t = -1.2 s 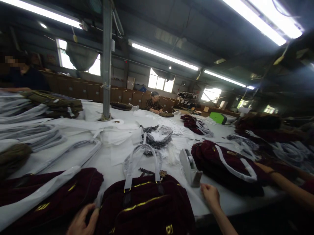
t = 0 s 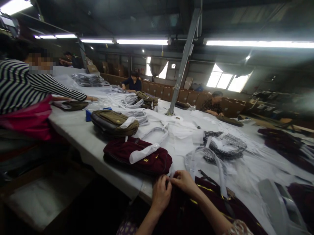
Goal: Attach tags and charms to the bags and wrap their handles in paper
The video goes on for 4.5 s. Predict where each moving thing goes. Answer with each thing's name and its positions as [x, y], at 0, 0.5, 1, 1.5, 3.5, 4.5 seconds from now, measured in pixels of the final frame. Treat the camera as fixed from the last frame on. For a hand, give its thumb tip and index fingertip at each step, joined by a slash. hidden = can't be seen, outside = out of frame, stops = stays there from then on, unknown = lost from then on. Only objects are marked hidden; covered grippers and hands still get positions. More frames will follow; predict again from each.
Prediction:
small white wrapping paper: [169, 176] [172, 173] [172, 174] [171, 173] [175, 177] [174, 172]

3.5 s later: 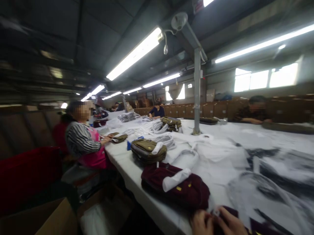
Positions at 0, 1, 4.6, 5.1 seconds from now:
small white wrapping paper: [216, 211] [211, 206] [214, 198] [214, 198]
left hand: [211, 216]/[209, 210] [214, 223]/[218, 218] [234, 230]/[235, 227] unknown
right hand: [217, 214]/[215, 217] [217, 211]/[218, 215] outside outside

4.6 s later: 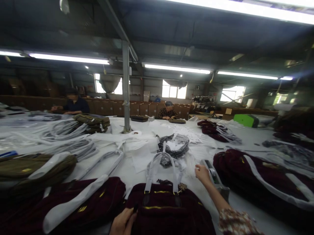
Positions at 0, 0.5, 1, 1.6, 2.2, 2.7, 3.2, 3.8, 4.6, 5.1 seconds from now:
small white wrapping paper: hidden [192, 162] [187, 168] [145, 203] [139, 201] [135, 209] [132, 211] [128, 217] [129, 215] [129, 218]
right hand: [196, 168]/[194, 166] [196, 166]/[194, 166] [188, 167]/[188, 169] [143, 200]/[147, 204] [139, 198]/[141, 202] [136, 210]/[134, 213] [134, 214]/[130, 210] [132, 219]/[131, 211] [131, 217]/[127, 217] [130, 218]/[126, 217]

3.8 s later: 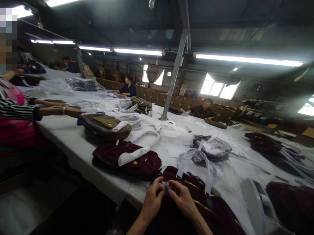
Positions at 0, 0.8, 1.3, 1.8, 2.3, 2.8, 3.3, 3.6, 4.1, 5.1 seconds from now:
small white wrapping paper: [165, 186] [167, 185] [166, 187] [169, 186] [169, 187] [169, 187] [171, 188] stops
left hand: [164, 190]/[163, 179] [167, 191]/[168, 192] [165, 192]/[166, 185] [166, 191]/[167, 191] [167, 191]/[167, 193] [167, 192]/[166, 193] [167, 203]/[173, 193] [166, 201]/[172, 190] [167, 196]/[170, 196] [168, 193]/[170, 196]
right hand: [169, 190]/[168, 183] [169, 188]/[165, 185] [169, 188]/[165, 185] [169, 187]/[166, 185] [170, 187]/[168, 189] [170, 187]/[168, 190] [170, 187]/[169, 192] [169, 186]/[169, 190] [172, 187]/[171, 189] [177, 180]/[172, 185]

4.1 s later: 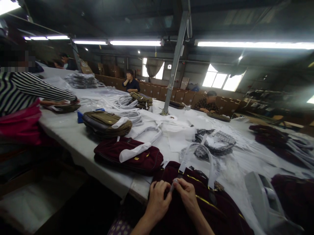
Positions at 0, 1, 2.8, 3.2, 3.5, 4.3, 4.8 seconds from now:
right hand: [174, 182]/[173, 184] [179, 175]/[174, 180] [292, 229]/[288, 234] outside [191, 200]/[189, 203] [172, 185]/[172, 186] [172, 184]/[174, 192]

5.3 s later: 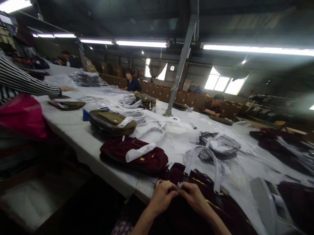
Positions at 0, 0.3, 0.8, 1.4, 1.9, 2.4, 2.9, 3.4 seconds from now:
left hand: [176, 192]/[178, 193] [177, 190]/[177, 194] [174, 188]/[175, 193] [174, 190]/[174, 195] [174, 191]/[177, 194] [176, 190]/[175, 187] [176, 197]/[180, 193] [171, 193]/[169, 185]
right hand: [180, 190]/[180, 194] [178, 189]/[178, 194] [182, 188]/[178, 186] [180, 190]/[177, 181] [179, 189]/[179, 190] [182, 189]/[182, 190] [180, 187]/[180, 185] [181, 188]/[180, 185]

